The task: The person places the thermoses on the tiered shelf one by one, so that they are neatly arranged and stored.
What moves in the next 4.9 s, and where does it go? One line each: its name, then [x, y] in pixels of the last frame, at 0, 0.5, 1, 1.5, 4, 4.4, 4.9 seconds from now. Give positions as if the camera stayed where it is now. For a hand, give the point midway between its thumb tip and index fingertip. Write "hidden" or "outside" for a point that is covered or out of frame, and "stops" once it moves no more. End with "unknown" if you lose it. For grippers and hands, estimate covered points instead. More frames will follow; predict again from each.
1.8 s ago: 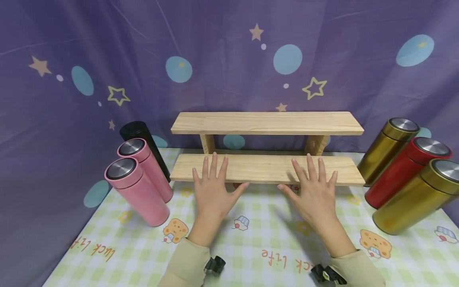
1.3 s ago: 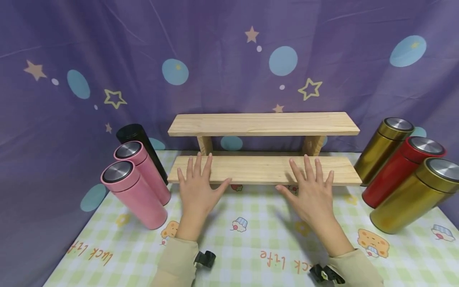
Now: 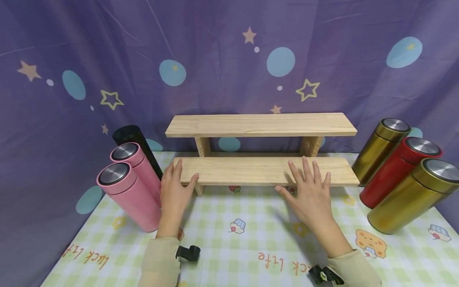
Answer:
left hand: [184, 167] [186, 171] stops

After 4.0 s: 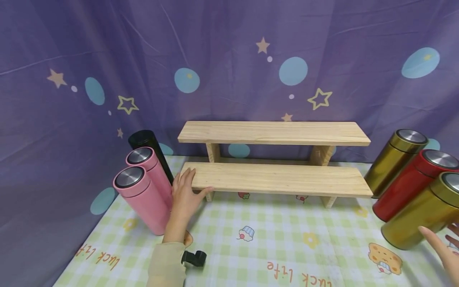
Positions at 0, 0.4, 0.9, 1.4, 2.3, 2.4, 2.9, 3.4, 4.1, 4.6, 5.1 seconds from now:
gold thermos: [426, 212] [426, 212] [425, 211] [428, 209] [421, 192] [418, 190] [409, 172] [396, 156] [376, 136] [374, 126] [365, 117]
right hand: [439, 218] [420, 215] [421, 216] [425, 215] [417, 200] [414, 196] [398, 181] [380, 164] [364, 144] [363, 134] [356, 122]

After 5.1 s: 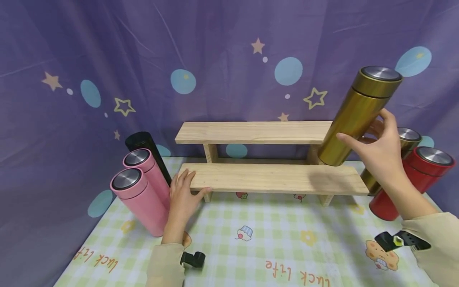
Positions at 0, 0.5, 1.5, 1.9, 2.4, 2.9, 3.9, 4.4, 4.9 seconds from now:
gold thermos: [359, 116] [350, 103] [333, 92] [327, 90] [321, 91] stops
right hand: [350, 121] [342, 107] [326, 91] [320, 89] [314, 89] [313, 90] [326, 99] [331, 114] [340, 132]

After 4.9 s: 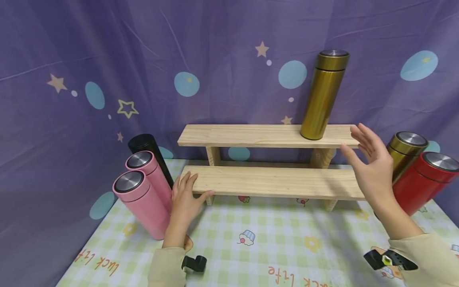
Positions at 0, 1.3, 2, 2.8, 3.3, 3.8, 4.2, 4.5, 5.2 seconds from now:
right hand: [345, 136] [394, 179] [421, 197] [440, 209] [440, 202] [428, 192] [414, 191] [406, 191] [400, 194]

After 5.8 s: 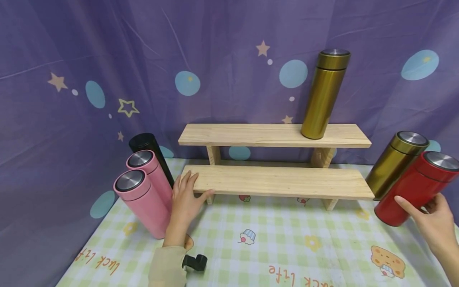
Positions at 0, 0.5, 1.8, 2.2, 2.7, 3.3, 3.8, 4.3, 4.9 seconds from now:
red thermos: [417, 188] [418, 188] [423, 187] [424, 188] [419, 185] [408, 179] [399, 174] [384, 169] [360, 160]
right hand: [401, 193] [402, 194] [416, 189] [418, 188] [412, 186] [398, 183] [382, 179] [368, 173] [346, 165]

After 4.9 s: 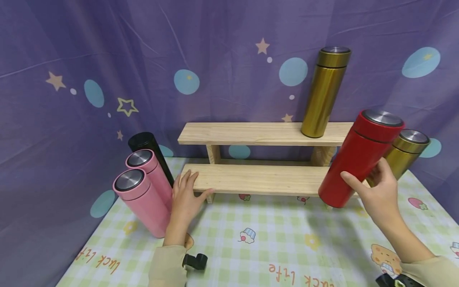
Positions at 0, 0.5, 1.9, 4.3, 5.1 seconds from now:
red thermos: [361, 159] [340, 150] [298, 121] [278, 92] [274, 93]
right hand: [346, 163] [327, 155] [288, 123] [270, 91] [267, 93]

